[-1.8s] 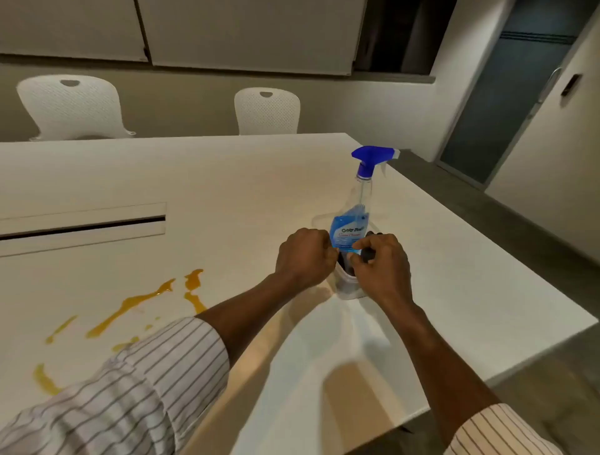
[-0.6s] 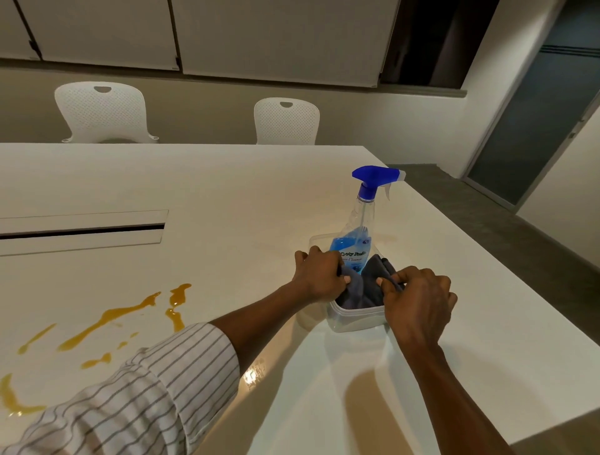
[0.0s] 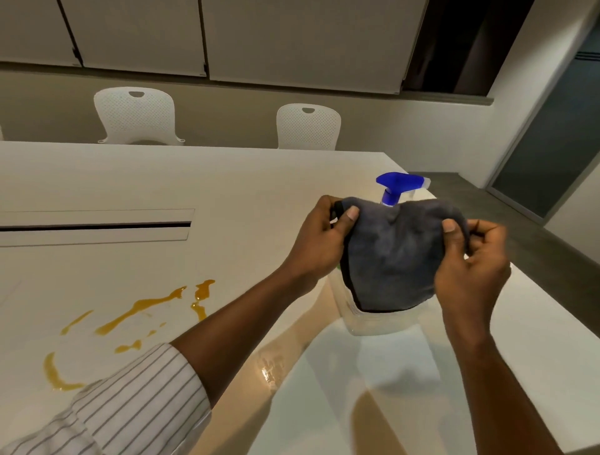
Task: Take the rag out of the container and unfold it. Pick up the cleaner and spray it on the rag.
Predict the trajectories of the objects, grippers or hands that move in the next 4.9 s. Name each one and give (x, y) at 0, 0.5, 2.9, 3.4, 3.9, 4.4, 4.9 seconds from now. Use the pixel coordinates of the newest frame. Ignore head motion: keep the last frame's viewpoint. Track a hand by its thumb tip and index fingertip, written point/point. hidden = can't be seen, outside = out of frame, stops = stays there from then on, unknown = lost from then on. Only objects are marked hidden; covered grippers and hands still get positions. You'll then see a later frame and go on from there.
gray and green rag: (395, 253) (269, 260) hidden hidden hidden outside outside
blue cleaner spray bottle: (391, 196) (391, 196) hidden hidden hidden outside outside
left hand: (352, 207)/(350, 207) (222, 195)/(235, 192) unknown
right hand: (451, 219)/(462, 223) (335, 224)/(342, 207) unknown

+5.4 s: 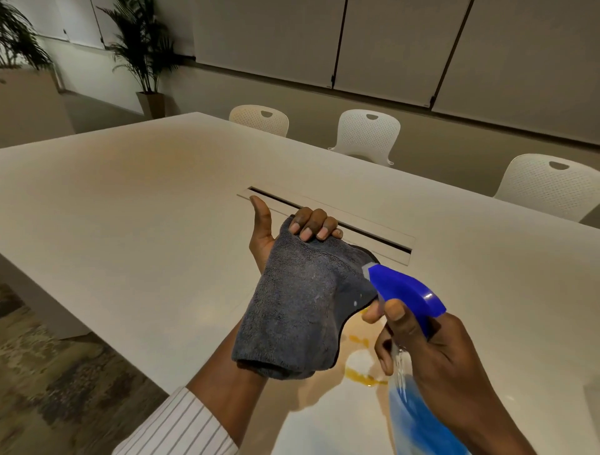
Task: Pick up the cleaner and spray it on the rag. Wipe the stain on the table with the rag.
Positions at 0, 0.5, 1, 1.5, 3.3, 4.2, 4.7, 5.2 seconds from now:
gray and green rag: (299, 300) (315, 304) (321, 316) (347, 329) (318, 371) (419, 432) (422, 403) (441, 404)
blue cleaner spray bottle: (414, 375) (422, 389) (531, 415) outside outside stops
left hand: (265, 194)/(300, 233) (283, 195)/(313, 235) (302, 207)/(321, 249) (339, 217)/(354, 261) (325, 269)/(324, 282) (272, 333)/(261, 295) (272, 337)/(258, 302) (275, 337)/(260, 301)
right hand: (393, 298)/(378, 321) (409, 335)/(374, 321) (554, 368)/(533, 360) outside (360, 351)/(363, 330) (392, 446)/(415, 423) (393, 404)/(408, 366) (405, 407)/(422, 367)

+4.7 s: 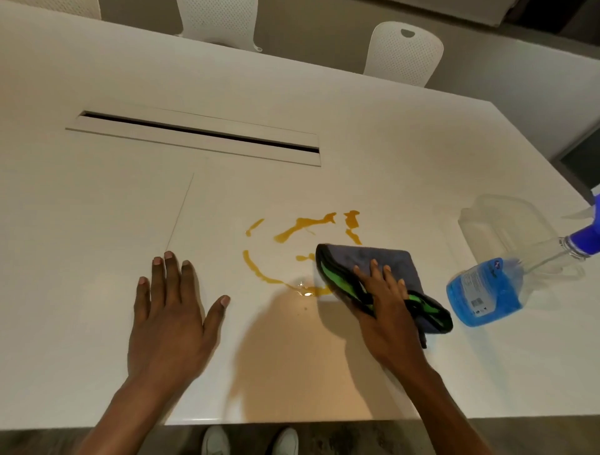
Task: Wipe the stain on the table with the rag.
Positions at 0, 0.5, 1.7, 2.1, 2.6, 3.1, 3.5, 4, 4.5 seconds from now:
gray and green rag: (377, 286) (388, 280) (393, 265) (384, 268) (379, 249) (367, 231) (357, 237) (368, 275) (358, 280)
left hand: (221, 297)/(182, 265) (224, 295)/(184, 263) (230, 297)/(190, 264) (303, 346)/(269, 311) (307, 351)/(271, 315) stops
right hand: (354, 297)/(357, 262) (362, 294)/(367, 257) (375, 278)/(369, 247) (369, 285)/(359, 249) (357, 257)/(357, 231) (347, 238)/(345, 215) (337, 249)/(334, 222) (341, 292)/(342, 255) (349, 315)/(331, 262)

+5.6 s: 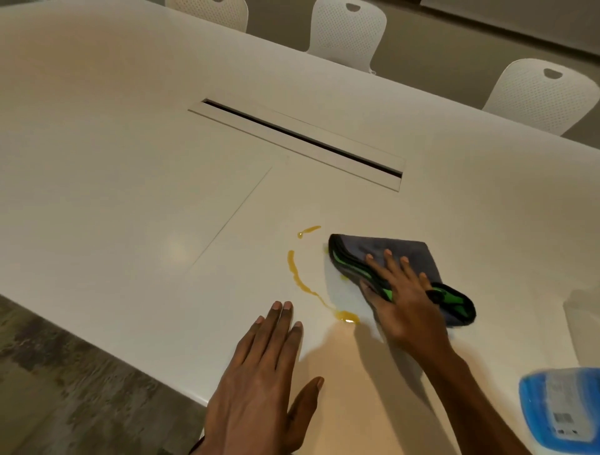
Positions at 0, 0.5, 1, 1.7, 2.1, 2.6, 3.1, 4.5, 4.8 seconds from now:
gray and green rag: (394, 276) (386, 286) (390, 303) (365, 292) (385, 278) (376, 280) (368, 275) (342, 275) (331, 263)
left hand: (317, 376)/(297, 324) (319, 373)/(298, 323) (318, 374)/(297, 324) (320, 378)/(299, 324) (318, 379)/(298, 325) (295, 373)/(264, 306) (289, 372)/(249, 297) (281, 351)/(250, 287) (281, 350)/(251, 289)
right hand: (364, 284)/(370, 255) (354, 303)/(355, 265) (370, 334)/(364, 277) (345, 328)/(341, 267) (352, 288)/(361, 255) (337, 293)/(349, 258) (330, 289)/(343, 254) (319, 302)/(320, 255) (304, 289)/(309, 244)

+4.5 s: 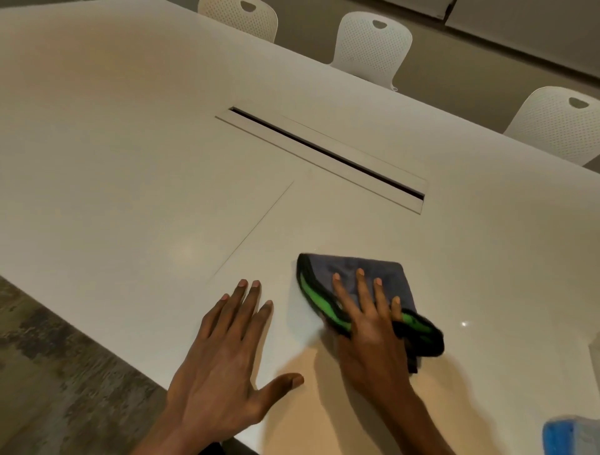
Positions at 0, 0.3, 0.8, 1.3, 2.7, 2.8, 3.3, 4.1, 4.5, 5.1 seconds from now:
gray and green rag: (363, 299) (352, 286) (343, 263) (347, 249) (338, 278) (330, 271) (438, 281) (356, 325) (407, 302) (439, 345)
left hand: (299, 375)/(269, 304) (299, 375)/(269, 306) (300, 373)/(270, 304) (301, 371)/(270, 304) (300, 371)/(268, 303) (299, 373)/(269, 304) (300, 371)/(269, 304) (299, 373)/(268, 304) (298, 371)/(268, 303) (336, 416)/(310, 339)
right hand: (338, 326)/(341, 276) (322, 310)/(330, 264) (311, 274)/(321, 239) (313, 260)/(325, 228) (302, 296)/(315, 252) (296, 294)/(305, 249) (406, 284)/(414, 249) (318, 350)/(326, 294) (372, 312)/(380, 271) (394, 345)/(409, 307)

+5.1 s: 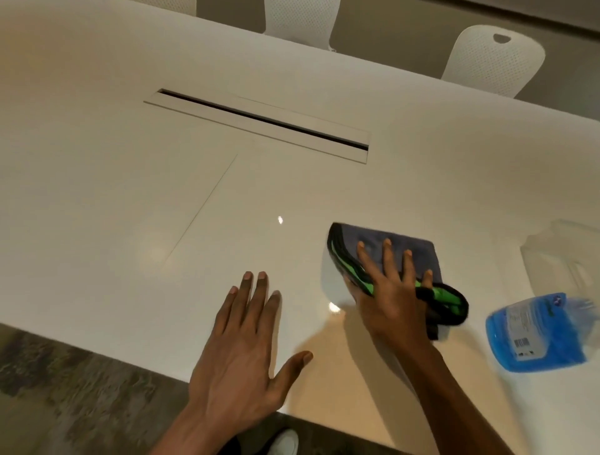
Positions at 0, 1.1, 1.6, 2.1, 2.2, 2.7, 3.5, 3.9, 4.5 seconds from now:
gray and green rag: (392, 272) (372, 251) (321, 252) (310, 220) (298, 230) (346, 215) (406, 258) (353, 284) (294, 269)
left hand: (306, 350)/(274, 293) (308, 333)/(271, 277) (290, 323)/(253, 261) (267, 310)/(231, 252) (267, 311)/(232, 254) (267, 309)/(232, 255) (265, 314)/(231, 258) (266, 312)/(232, 258) (265, 321)/(236, 265)
right hand: (353, 281)/(363, 246) (339, 263)/(347, 228) (299, 286)/(291, 239) (279, 235)/(284, 206) (268, 254)/(271, 221) (317, 224)/(323, 196) (379, 273)/(387, 233) (314, 297)/(331, 253) (261, 276)/(269, 243)

